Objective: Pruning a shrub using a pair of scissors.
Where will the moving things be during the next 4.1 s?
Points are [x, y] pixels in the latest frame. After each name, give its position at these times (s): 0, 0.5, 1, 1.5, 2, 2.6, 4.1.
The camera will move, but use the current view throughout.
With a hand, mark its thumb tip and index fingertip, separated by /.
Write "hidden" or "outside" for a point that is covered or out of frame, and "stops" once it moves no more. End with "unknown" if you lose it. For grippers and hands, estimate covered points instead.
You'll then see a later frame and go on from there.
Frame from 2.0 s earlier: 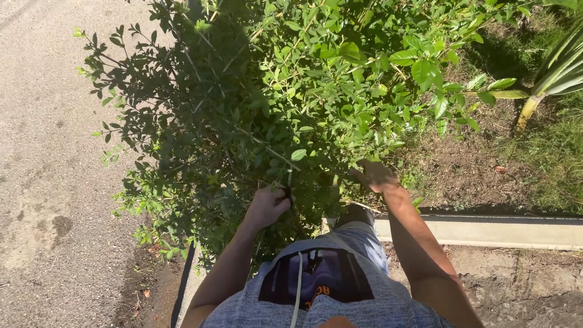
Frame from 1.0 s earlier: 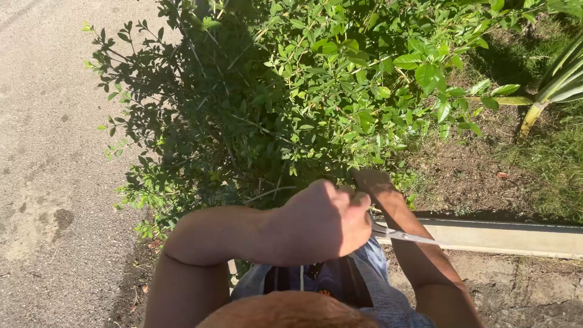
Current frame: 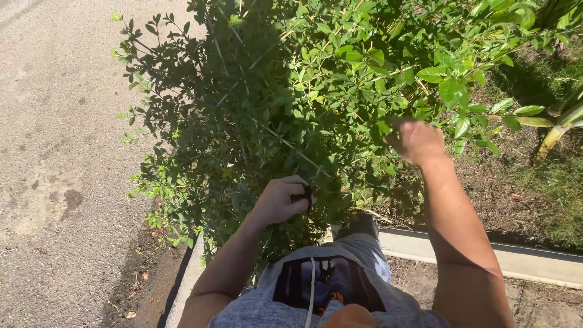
black-handled scissors: [311, 185] [297, 194] [280, 192] [315, 144] [317, 139] [312, 140] [304, 127]
left hand: [310, 201]/[310, 198] [297, 209]/[299, 206] [282, 199]/[284, 196] [309, 156]/[302, 149] [303, 157]/[296, 147] [298, 157]/[290, 144] [294, 146]/[283, 132]
right hand: [385, 141]/[393, 128] [353, 36]/[380, 8] [345, 65]/[351, 75] [352, 141]/[358, 145] [347, 140]/[352, 146] [342, 144]/[345, 148] [339, 138]/[333, 142]

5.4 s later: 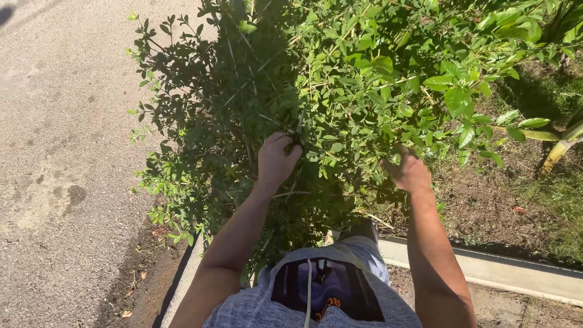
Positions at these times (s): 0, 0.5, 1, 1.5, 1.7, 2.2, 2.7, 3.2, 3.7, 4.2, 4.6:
black-handled scissors: [299, 133] [325, 163] [355, 181] [357, 196] [357, 192] [348, 183] [339, 175] [339, 174] [347, 176] [336, 176] [331, 179]
left hand: [297, 146]/[292, 141] [323, 177]/[318, 169] [350, 197]/[340, 190] [356, 212]/[359, 222] [356, 207]/[358, 217] [347, 203]/[347, 210] [339, 193]/[342, 198] [336, 184]/[340, 193] [347, 190]/[348, 200] [339, 189]/[342, 198] [333, 193]/[334, 200]
right hand: [380, 159]/[391, 139] [377, 157]/[376, 159] [384, 174]/[388, 192] [384, 190]/[376, 190] [375, 191]/[369, 193] [365, 171]/[352, 154] [373, 108]/[378, 111] [354, 159]/[353, 160] [361, 172]/[360, 171] [383, 152]/[390, 134] [383, 178]/[383, 167]

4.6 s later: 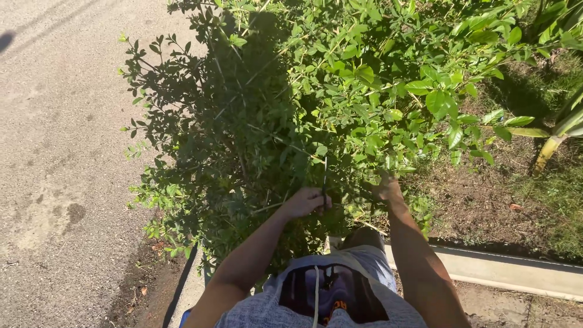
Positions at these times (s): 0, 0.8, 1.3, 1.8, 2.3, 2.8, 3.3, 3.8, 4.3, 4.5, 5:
black-handled scissors: [325, 185] [349, 192] [357, 187] [353, 181] [359, 182] [363, 181] [334, 179] [335, 187] [329, 190] [332, 203] [342, 203]
left hand: [327, 199]/[329, 205] [346, 206]/[347, 210] [355, 193]/[356, 203] [354, 190]/[353, 198] [360, 179]/[361, 193] [365, 182]/[363, 193] [337, 188]/[341, 197] [337, 204]/[339, 208] [331, 208]/[335, 211] [331, 216]/[331, 219] [338, 221]/[329, 221]
right hand: [378, 183]/[378, 172] [383, 162]/[379, 168] [375, 174]/[366, 177] [381, 162]/[375, 170] [388, 170]/[380, 177] [388, 173]/[378, 177] [405, 202]/[412, 187] [406, 197]/[404, 183] [371, 190]/[379, 193] [363, 191]/[361, 190] [362, 203]/[361, 200]

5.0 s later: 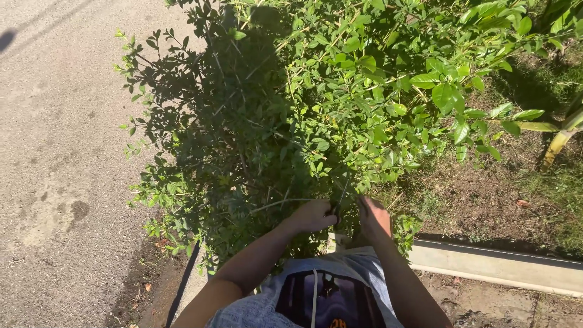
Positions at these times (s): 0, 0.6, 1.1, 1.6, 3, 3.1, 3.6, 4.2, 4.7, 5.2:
black-handled scissors: [339, 202] [337, 205] [334, 190] [338, 180] [331, 195] [327, 193] [308, 183] [301, 193] [297, 192] [312, 205]
left hand: [335, 221]/[326, 220] [334, 221]/[326, 219] [339, 211]/[333, 209] [340, 190]/[332, 192] [331, 209]/[327, 209] [327, 207]/[323, 204] [311, 194]/[308, 193] [305, 208]/[304, 206] [302, 204]/[306, 204] [304, 221]/[294, 216]
right hand: [360, 202]/[359, 199] [350, 201]/[351, 198] [356, 201]/[355, 196] [367, 201]/[373, 204] [388, 201]/[390, 214] [388, 198]/[390, 204] [318, 230]/[319, 202] [351, 209]/[351, 202] [328, 200]/[333, 192] [336, 194]/[342, 191]

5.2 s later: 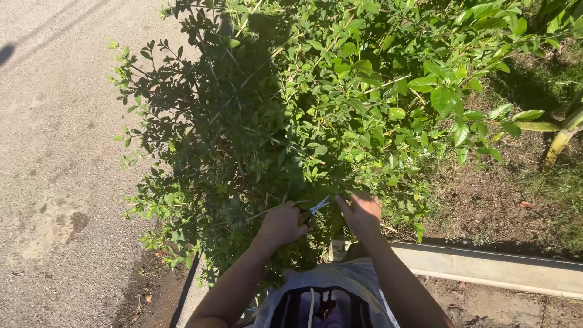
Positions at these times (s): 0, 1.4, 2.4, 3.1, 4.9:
black-handled scissors: [313, 210] [280, 197] [236, 104] [309, 123] [300, 208]
left hand: [305, 226]/[295, 221] [273, 211]/[269, 209] [244, 120]/[236, 114] [300, 142]/[291, 137] [295, 222]/[287, 215]
right hand: [338, 198]/[344, 195] [308, 223]/[310, 208] [317, 201]/[314, 189] [367, 192]/[368, 180] unknown

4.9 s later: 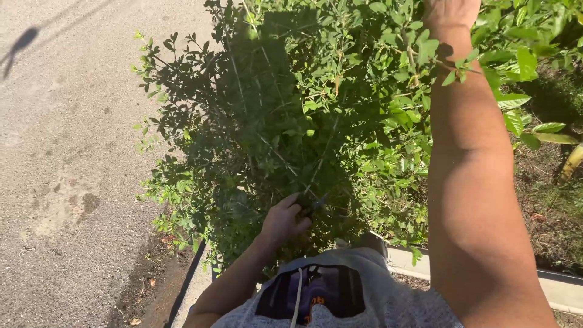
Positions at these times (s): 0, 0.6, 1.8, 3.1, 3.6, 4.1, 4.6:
black-handled scissors: [312, 206] [334, 174] [356, 160] [347, 175] [345, 182] [340, 183] [344, 179]
long leafy shrub branch: hidden [377, 78] [375, 111] [385, 88] [374, 93] stops
left hand: [307, 219]/[299, 212] [330, 187]/[324, 181] [367, 175]/[376, 174] [340, 191]/[337, 180] [342, 199]/[333, 180] [340, 194]/[330, 188] [337, 200]/[327, 183]

